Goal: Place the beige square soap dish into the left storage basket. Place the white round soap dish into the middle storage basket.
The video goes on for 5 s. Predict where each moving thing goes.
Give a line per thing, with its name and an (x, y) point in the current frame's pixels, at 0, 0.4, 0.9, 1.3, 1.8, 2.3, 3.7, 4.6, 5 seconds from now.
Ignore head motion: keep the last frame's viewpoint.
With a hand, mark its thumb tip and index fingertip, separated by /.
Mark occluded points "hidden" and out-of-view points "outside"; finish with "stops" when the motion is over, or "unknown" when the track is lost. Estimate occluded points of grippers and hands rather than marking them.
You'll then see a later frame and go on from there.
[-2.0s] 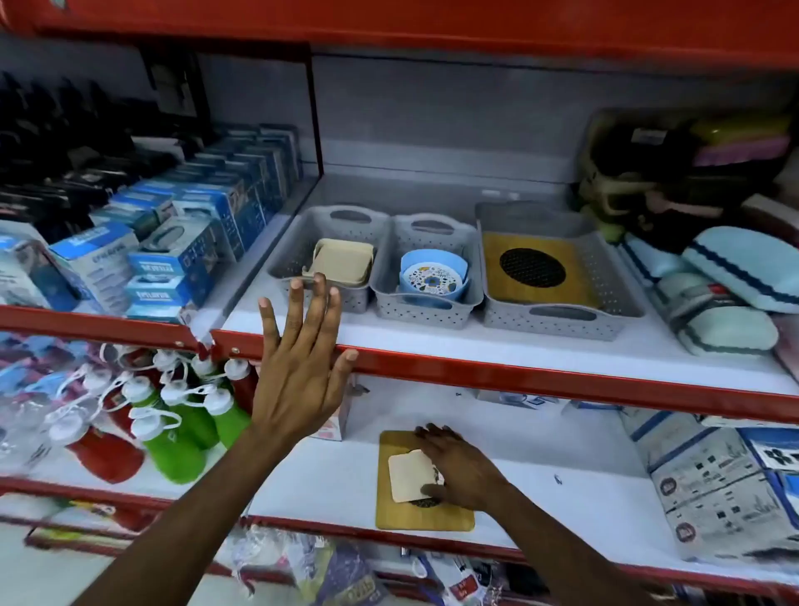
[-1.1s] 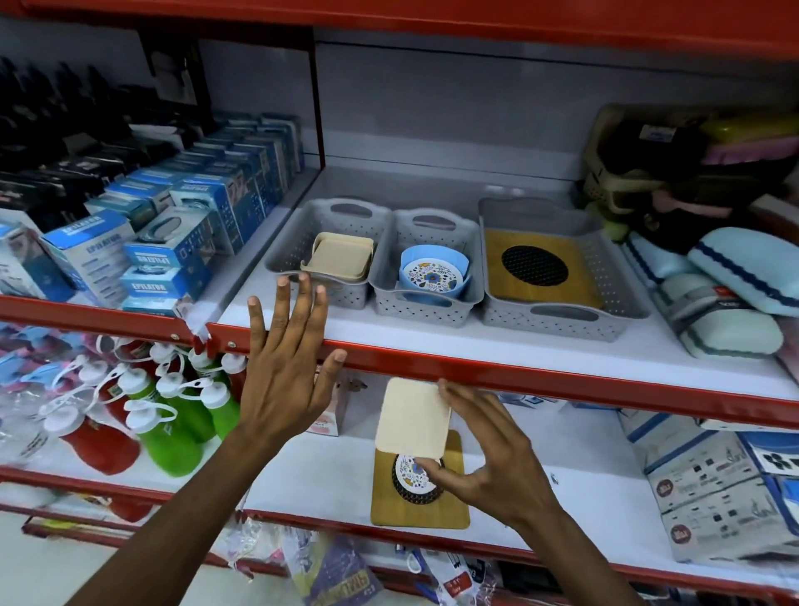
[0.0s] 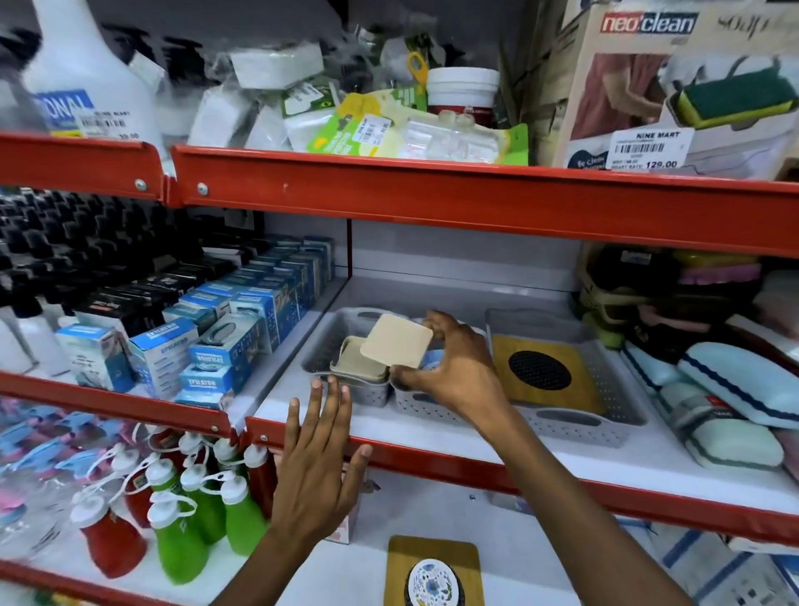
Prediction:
beige square soap dish: (396, 341) (364, 352) stops
white round patterned soap dish: (433, 584) (433, 584) (433, 584) (433, 584) (430, 586) (433, 561) (447, 369) stops
left hand: (364, 440)/(345, 387) (363, 438)/(344, 387) (361, 437)/(344, 388) (362, 439)/(341, 388) (361, 438)/(340, 386) (360, 437)/(341, 386) (361, 437)/(344, 388) (412, 548)/(400, 478) (404, 595)/(391, 559)
right hand: (392, 376)/(422, 323) (366, 372)/(384, 341) (370, 376)/(395, 304) (442, 538)/(426, 481) outside/(441, 554) (427, 601)/(444, 526) (427, 377)/(472, 344) (480, 511)/(484, 458) (488, 603)/(494, 569)

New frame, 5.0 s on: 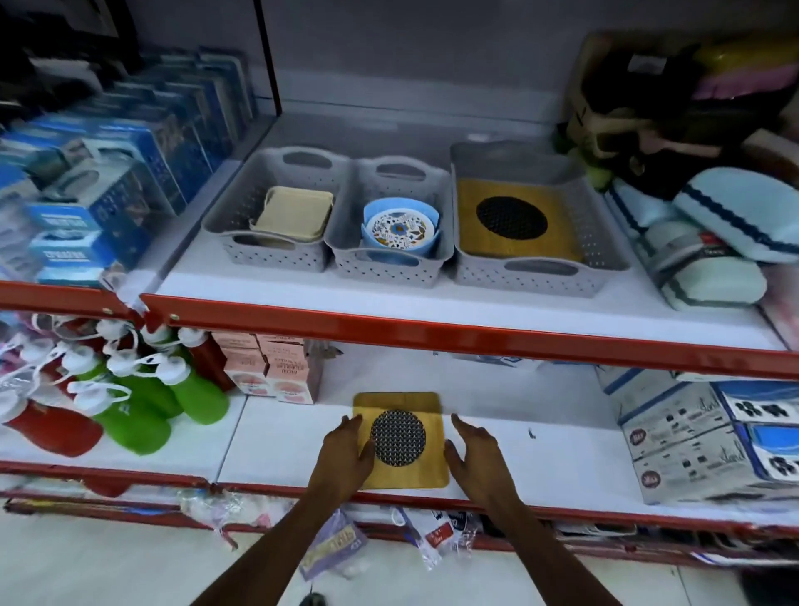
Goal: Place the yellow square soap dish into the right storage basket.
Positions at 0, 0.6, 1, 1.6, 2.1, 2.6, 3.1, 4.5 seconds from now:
yellow square soap dish with black mesh: (399, 439) (396, 425) (397, 344) (451, 267) (533, 202) (541, 194) (531, 190) (515, 215)
left hand: (370, 443)/(357, 415) (336, 433)/(345, 413) (300, 349)/(293, 314) (351, 256)/(352, 228) (493, 255)/(499, 211) (492, 195)/(510, 186) (518, 185)/(530, 197) (385, 213)/(391, 235)
right hand: (447, 442)/(455, 414) (452, 435)/(450, 420) (492, 361)/(498, 331) (546, 264)/(547, 244) (579, 227)/(580, 211) (579, 213)/(562, 204) (561, 212)/(550, 228) (440, 231)/(432, 242)

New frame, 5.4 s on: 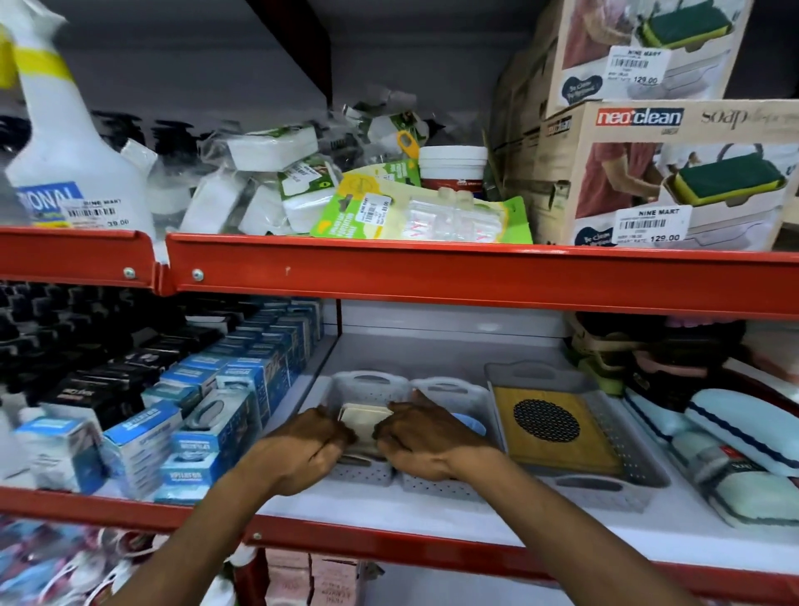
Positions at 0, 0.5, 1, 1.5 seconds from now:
small grey basket with beige dishes: (356, 422) (357, 425) (349, 453) (350, 452)
small grey basket with blue dishes: (452, 427) (446, 431) (446, 470) (454, 472)
large grey basket: (564, 435) (564, 435) (564, 435) (574, 452)
left hand: (346, 434)/(350, 445) (360, 458)/(368, 471) (352, 481)/(339, 509) (356, 481)/(342, 512)
right hand: (384, 438)/(397, 465) (436, 479)/(438, 483) (457, 507)/(441, 487) (549, 485)/(560, 514)

